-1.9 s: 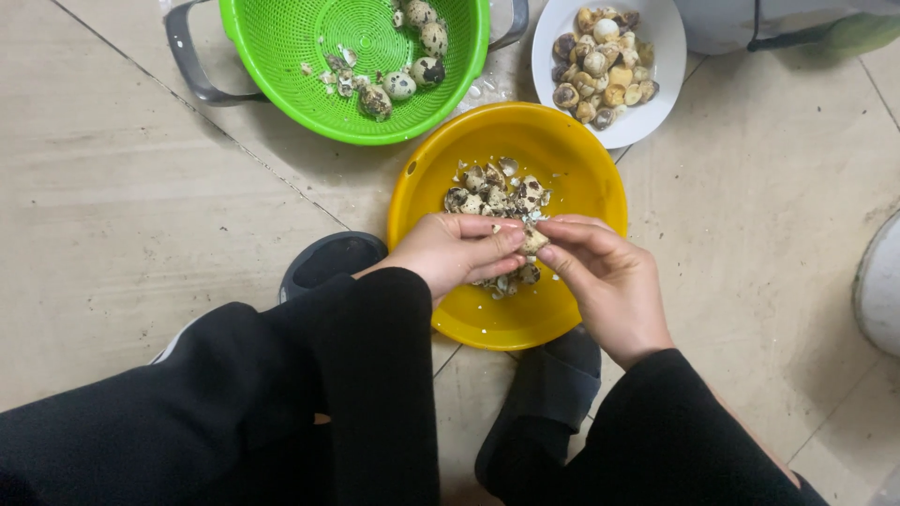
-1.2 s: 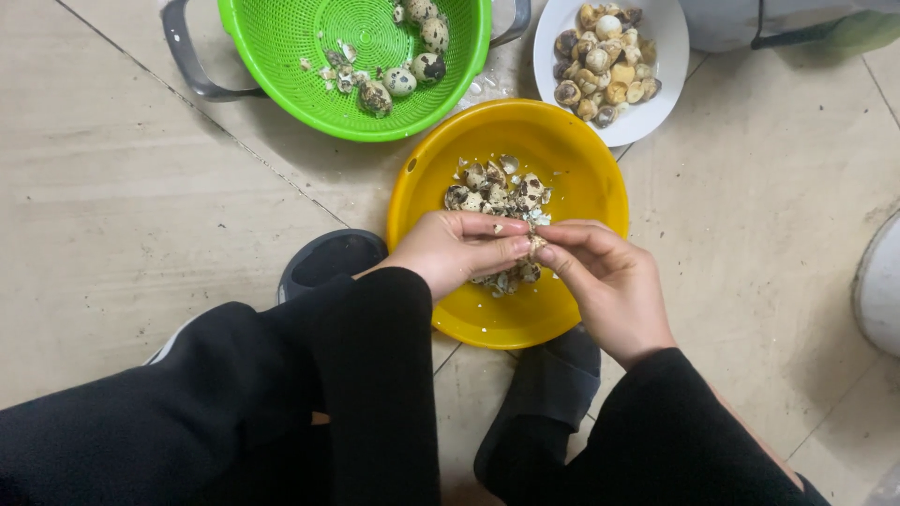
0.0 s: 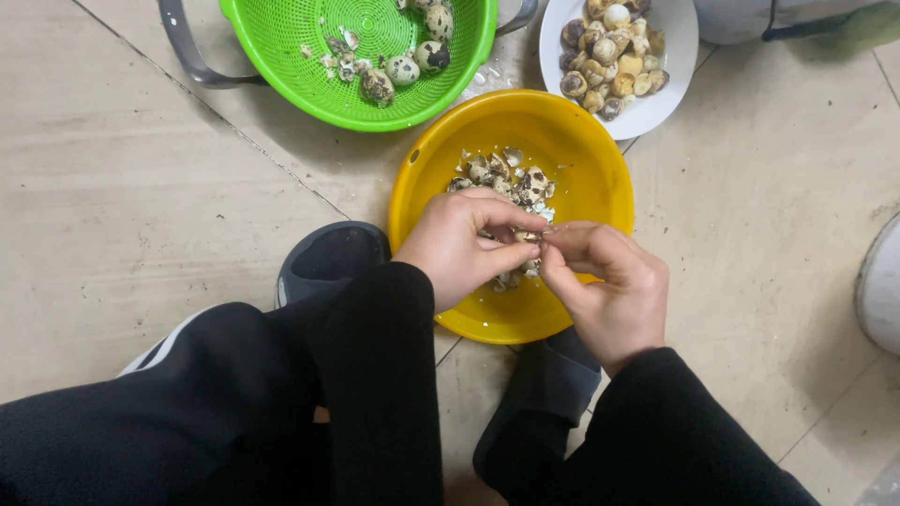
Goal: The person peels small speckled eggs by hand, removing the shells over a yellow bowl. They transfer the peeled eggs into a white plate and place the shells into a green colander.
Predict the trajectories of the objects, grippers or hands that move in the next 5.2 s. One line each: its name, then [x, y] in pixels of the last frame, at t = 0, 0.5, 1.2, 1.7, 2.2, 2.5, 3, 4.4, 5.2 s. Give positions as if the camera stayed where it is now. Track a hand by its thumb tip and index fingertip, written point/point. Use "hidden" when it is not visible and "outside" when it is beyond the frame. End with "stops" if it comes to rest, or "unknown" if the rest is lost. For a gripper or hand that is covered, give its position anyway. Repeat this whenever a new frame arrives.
small speckled quail egg: [529, 238] [539, 228] [526, 225] [523, 234] [533, 233] [524, 210] [525, 208] [525, 200] [538, 214]
left hand: [532, 254]/[543, 221] [535, 243]/[538, 205] [528, 238]/[530, 202] [527, 245]/[534, 217] [529, 244]/[534, 212] [522, 223]/[520, 189] [521, 220]/[523, 192] [506, 208]/[516, 190] [521, 226]/[532, 203]
right hand: [545, 252]/[548, 237] [560, 230]/[558, 219] [549, 245]/[562, 221] [537, 242]/[533, 223] [556, 229]/[547, 222] [538, 250]/[531, 241] [538, 261]/[536, 243] [544, 263]/[570, 212] [550, 231]/[548, 213]

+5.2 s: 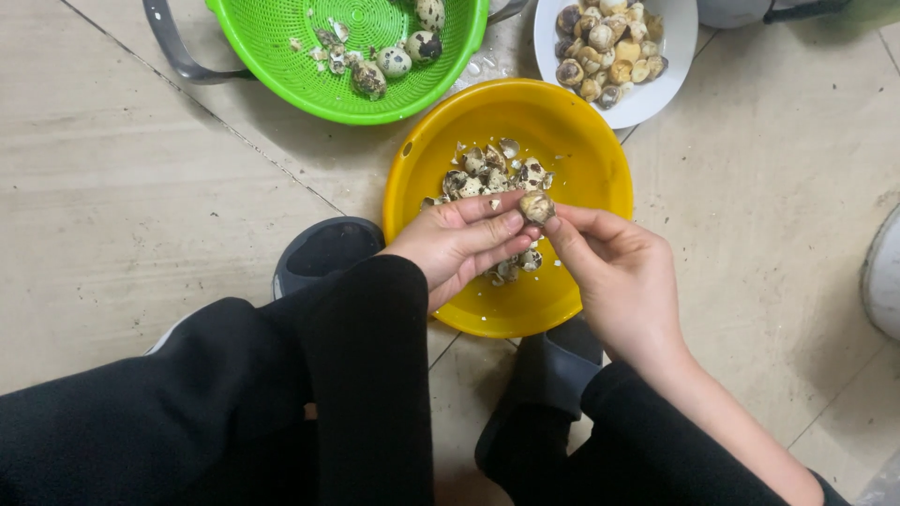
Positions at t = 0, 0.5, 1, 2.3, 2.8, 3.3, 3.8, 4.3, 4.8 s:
small speckled quail egg: [536, 208] [599, 134] hidden hidden hidden hidden hidden hidden hidden
small speckled quail egg: hidden outside outside outside [601, 215] [668, 208] [534, 232] stops
left hand: [518, 220]/[530, 197] [591, 132]/[582, 123] [639, 19]/[634, 32] outside [588, 200]/[564, 194] [525, 210]/[539, 191] [536, 227]/[527, 214] [525, 229]/[526, 219] [535, 233]/[532, 220]
right hand: [547, 225]/[545, 207] [594, 165]/[587, 140] [594, 224]/[575, 207] [561, 240]/[546, 207] [595, 229]/[615, 203] [664, 216]/[681, 200] [522, 254]/[547, 183] [521, 259]/[535, 210] [536, 247]/[542, 217]

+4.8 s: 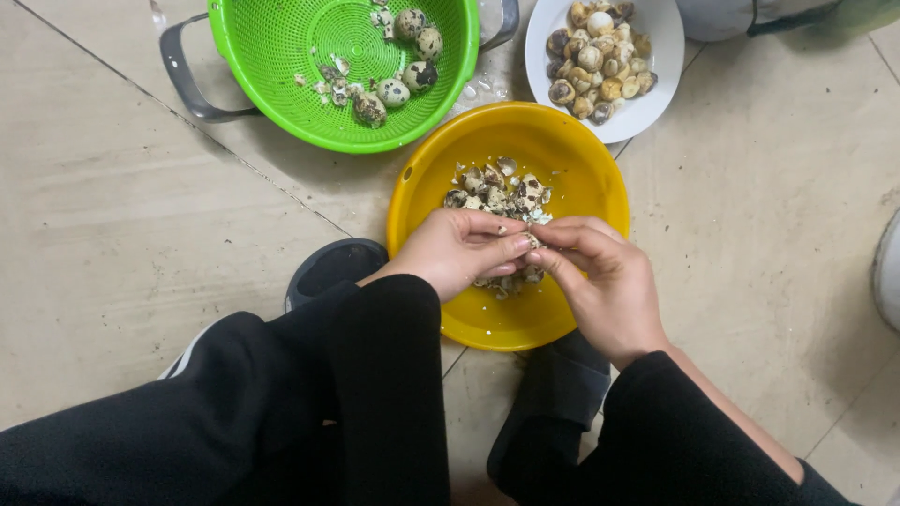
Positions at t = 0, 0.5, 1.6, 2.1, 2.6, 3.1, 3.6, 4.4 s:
small speckled quail egg: [530, 243] [525, 244] [536, 220] [532, 196] [538, 206] [566, 170] [610, 106] hidden
left hand: [531, 244]/[529, 231] [529, 259]/[534, 228] [524, 227]/[526, 208] [517, 217]/[519, 192] [531, 226]/[525, 198] [564, 184]/[556, 160] [631, 76]/[609, 72] [568, 177]/[571, 156]
right hand: [532, 258]/[537, 229] [541, 256]/[540, 238] [570, 224]/[561, 219] [542, 237]/[542, 226] [542, 225]/[546, 214] [577, 191]/[567, 186] [627, 93]/[627, 106] [603, 192]/[603, 182]

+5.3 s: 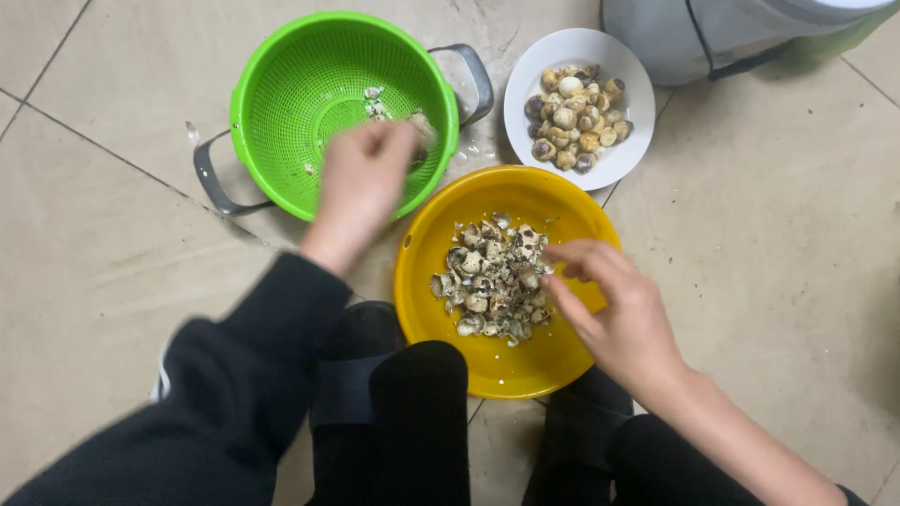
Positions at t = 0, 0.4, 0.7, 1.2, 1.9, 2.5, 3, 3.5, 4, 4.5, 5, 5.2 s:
small speckled quail egg: [419, 132] [554, 272] [645, 262] [656, 237] [523, 278] [522, 281] [525, 281] [535, 284] stops
left hand: [411, 132]/[416, 136] [545, 264]/[527, 239] [502, 280]/[508, 255] [500, 266]/[507, 249] [520, 283]/[516, 266] [517, 269]/[521, 264] [520, 275]/[518, 265] [519, 276]/[520, 268] [525, 282]/[524, 274] [527, 285]/[525, 272] stops
right hand: [548, 284]/[546, 253] [553, 286]/[560, 250] [641, 271]/[653, 253] [652, 243]/[661, 227] [525, 285]/[523, 267] [530, 289]/[529, 269] [522, 297]/[524, 259] [523, 297]/[525, 262] [522, 303]/[526, 263] [527, 302]/[531, 264] stops

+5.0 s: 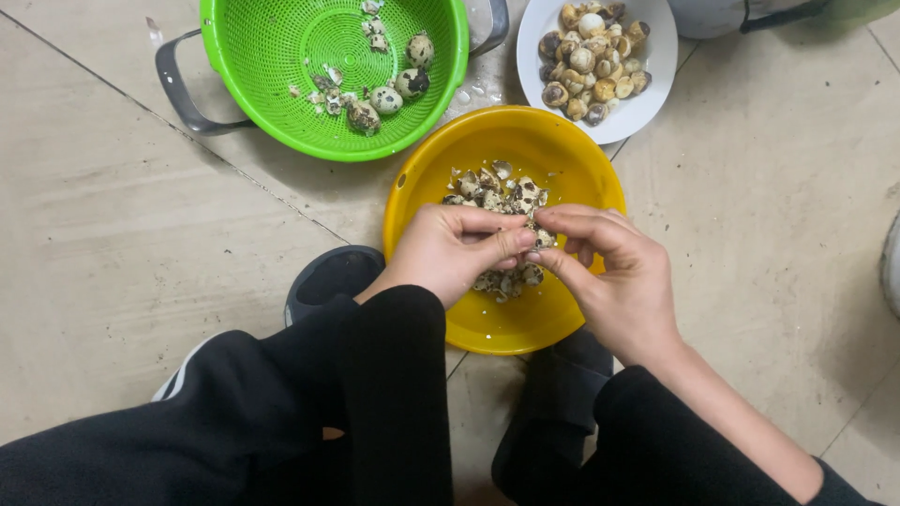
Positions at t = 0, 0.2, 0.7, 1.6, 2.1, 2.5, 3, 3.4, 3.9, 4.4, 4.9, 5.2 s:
small speckled quail egg: [540, 239] [540, 240] [539, 225] [531, 237] [533, 224] [525, 218] [523, 221] [526, 221] [542, 219] [616, 121] [614, 81] outside
left hand: [534, 235]/[532, 219] [535, 235]/[533, 220] [527, 225]/[529, 208] [539, 252]/[543, 216] [532, 239]/[529, 204] [529, 241]/[520, 192] [529, 251]/[517, 205] [530, 251]/[521, 204] [538, 240]/[540, 207] [615, 95]/[603, 105] [609, 51]/[592, 66] [518, 173]/[506, 160]
right hand: [527, 254]/[539, 218] [528, 254]/[541, 219] [532, 246]/[546, 202] [553, 235]/[552, 226] [562, 224]/[555, 221] [547, 237]/[558, 202] [544, 234]/[538, 220] [545, 235]/[539, 223] [563, 227]/[548, 223] [630, 132]/[613, 149] [635, 81]/[629, 93] [563, 233]/[559, 227]

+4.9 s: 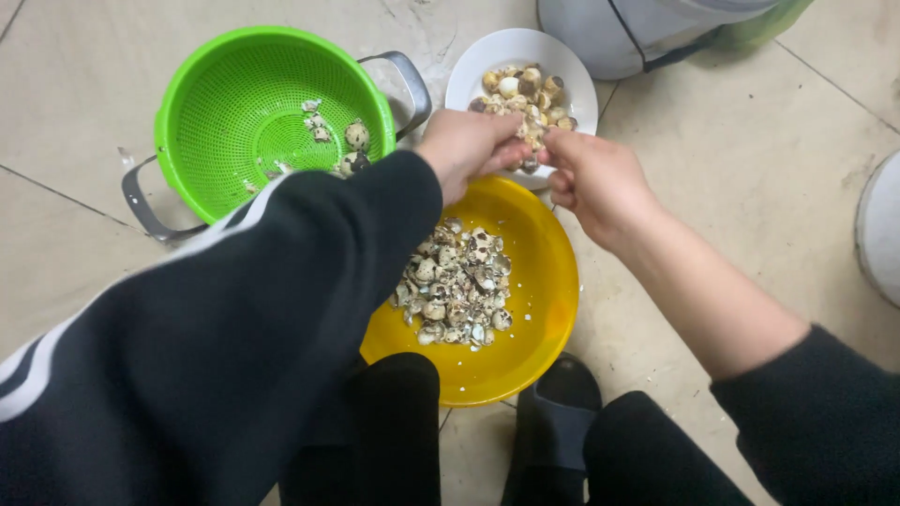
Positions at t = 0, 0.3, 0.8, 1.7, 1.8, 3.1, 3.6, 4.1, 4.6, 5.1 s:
small speckled quail egg: [532, 138] [520, 64] [520, 64] [520, 64] [520, 64] hidden hidden hidden hidden hidden
small speckled quail egg: [357, 136] [357, 136] [361, 141] [609, 272] [609, 265] [479, 308] [482, 288] [469, 288] [473, 297] [477, 291]
left hand: [520, 114]/[514, 127] [450, 237]/[443, 225] [370, 147]/[353, 123] [429, 276]/[445, 265] [439, 289]/[440, 250] [477, 292]/[477, 290] [466, 276]/[475, 267] [479, 304]/[470, 269] [481, 313]/[475, 276] [479, 311]/[476, 273]
right hand: [547, 137]/[545, 147] [508, 283]/[506, 276] [494, 311]/[469, 270] [606, 283]/[617, 265] [606, 275]/[617, 254] [466, 323]/[471, 289] [477, 301]/[480, 271] [486, 294]/[479, 275] [487, 294]/[486, 292] [514, 279]/[500, 274]

